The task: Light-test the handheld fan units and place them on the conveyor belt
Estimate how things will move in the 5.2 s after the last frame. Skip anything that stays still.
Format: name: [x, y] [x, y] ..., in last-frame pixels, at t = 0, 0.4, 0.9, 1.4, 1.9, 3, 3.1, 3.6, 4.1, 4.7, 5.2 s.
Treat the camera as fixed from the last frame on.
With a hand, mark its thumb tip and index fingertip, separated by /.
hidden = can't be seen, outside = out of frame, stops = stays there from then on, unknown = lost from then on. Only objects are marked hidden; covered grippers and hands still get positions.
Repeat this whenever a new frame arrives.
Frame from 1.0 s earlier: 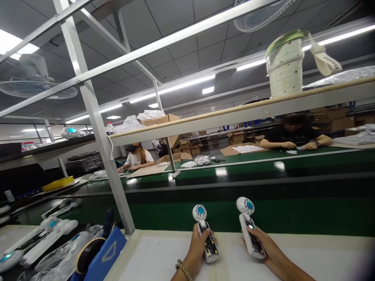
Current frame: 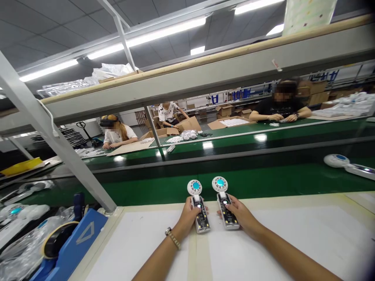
white handheld fan with blue center: [225, 203] [226, 204] [226, 204] [225, 204] [226, 204] [226, 204] [226, 204] [228, 202] [230, 202] [230, 202] [244, 212]
left hand: [202, 208]/[199, 200] [203, 209]/[199, 200] [204, 209]/[200, 200] [205, 209]/[201, 200] [205, 210]/[201, 201] [204, 210]/[200, 201] [204, 211]/[200, 200] [206, 213]/[200, 201] [205, 213]/[200, 200] [205, 213]/[201, 201] [193, 195]/[203, 210]
right hand: [224, 203]/[223, 195] [224, 203]/[224, 195] [224, 203]/[223, 195] [223, 204]/[223, 196] [223, 203]/[223, 196] [223, 204]/[222, 197] [223, 204]/[222, 197] [223, 207]/[223, 194] [223, 207]/[221, 194] [223, 206]/[222, 195] [234, 192]/[226, 205]

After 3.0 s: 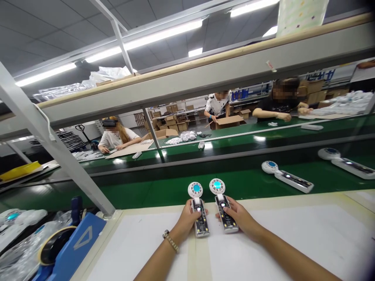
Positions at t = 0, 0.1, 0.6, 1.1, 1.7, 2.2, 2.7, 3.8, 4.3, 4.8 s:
white handheld fan with blue center: [199, 209] [198, 210] [200, 207] [200, 207] [200, 207] [195, 216] [173, 195] [159, 190] stops
white handheld fan with blue center: [223, 206] [223, 207] [224, 205] [225, 205] [225, 205] [238, 215] [262, 186] [242, 174] stops
white handheld fan with blue center: [287, 177] [287, 177] [287, 177] [287, 177] [287, 177] [287, 177] [287, 177] [287, 177] [287, 177] [245, 184]
white handheld fan with blue center: [347, 163] [347, 163] [347, 163] [347, 163] [347, 163] [347, 163] [347, 163] [267, 166] [261, 163] [342, 166]
left hand: [203, 212]/[200, 203] [203, 213]/[199, 202] [205, 215]/[199, 202] [204, 215]/[200, 202] [205, 215]/[200, 202] [192, 196]/[202, 212] [178, 190]/[170, 188] [187, 200]/[184, 190] [189, 198]/[185, 192] unknown
right hand: [222, 206]/[222, 198] [222, 206]/[222, 198] [222, 208]/[222, 195] [222, 208]/[220, 195] [222, 207]/[221, 196] [233, 193]/[225, 206] [260, 177]/[254, 178] [267, 178]/[271, 174] [248, 178]/[252, 180] [250, 181]/[252, 176]

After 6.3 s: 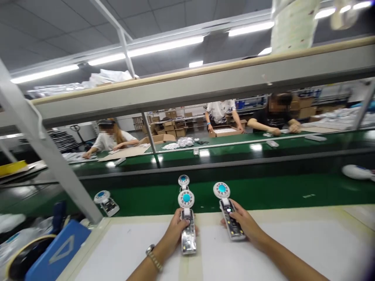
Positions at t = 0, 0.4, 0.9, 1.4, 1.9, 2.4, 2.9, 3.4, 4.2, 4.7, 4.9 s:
white handheld fan with blue center: [187, 221] [178, 221] [181, 220] [178, 223] [182, 221] [180, 221] [176, 226] [176, 226] [177, 227] [170, 241] [169, 226]
white handheld fan with blue center: [229, 211] [228, 212] [228, 212] [227, 213] [226, 213] [225, 213] [223, 216] [222, 217] [222, 217] [233, 217] [238, 217]
left hand: [191, 220]/[187, 211] [191, 226]/[187, 214] [192, 226]/[188, 213] [193, 227]/[189, 214] [193, 225]/[189, 214] [193, 226]/[189, 214] [194, 234]/[189, 216] [193, 234]/[189, 216] [193, 234]/[189, 216] [176, 206]/[192, 223] [170, 202]/[180, 212]

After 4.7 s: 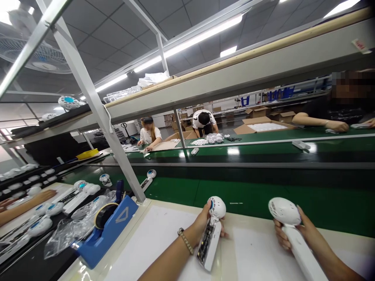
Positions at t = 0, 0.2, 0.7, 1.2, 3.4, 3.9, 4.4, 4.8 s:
white handheld fan with blue center: [212, 232] [207, 217] [193, 185] [143, 178] stops
white handheld fan with blue center: [289, 226] [295, 228] [277, 196] [277, 196] [211, 191] [201, 190] [190, 188] [190, 188]
left hand: [208, 199]/[225, 219] [202, 195]/[212, 206] [203, 207]/[201, 195] [211, 211]/[212, 208] [208, 212]/[208, 204] [208, 213]/[213, 208] [209, 214]/[213, 212] [209, 215]/[213, 212]

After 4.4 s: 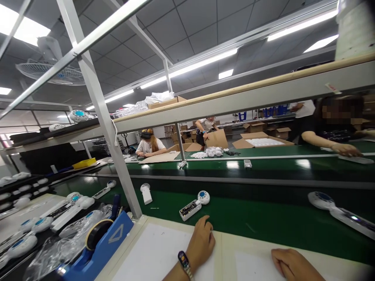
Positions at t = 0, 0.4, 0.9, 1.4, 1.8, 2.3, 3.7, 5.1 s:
white handheld fan with blue center: [342, 214] [342, 214] [342, 214] [342, 214] [281, 211] hidden [207, 208] [251, 202]
left hand: [210, 234]/[214, 232] [210, 236]/[214, 233] [210, 235]/[215, 234] [210, 234]/[215, 233] [211, 234]/[217, 233] [216, 236]/[222, 236] [217, 236]/[221, 234] [238, 216]/[242, 219]

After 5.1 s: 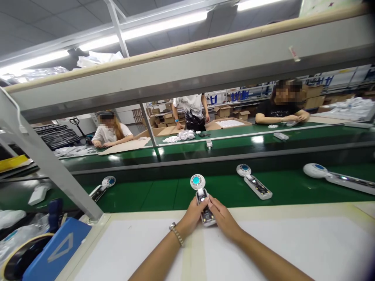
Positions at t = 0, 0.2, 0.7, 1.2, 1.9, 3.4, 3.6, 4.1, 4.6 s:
white handheld fan with blue center: [254, 182] [254, 182] [233, 180] [228, 198] [225, 205] stops
left hand: [205, 196]/[208, 197] [207, 200]/[203, 197] [204, 201]/[201, 195] [205, 202]/[200, 194] [206, 208]/[202, 198] [210, 209]/[207, 198] stops
right hand: [208, 203]/[203, 194] [222, 195]/[219, 188] [234, 186]/[239, 190] [226, 199]/[224, 197] [224, 204]/[222, 191] stops

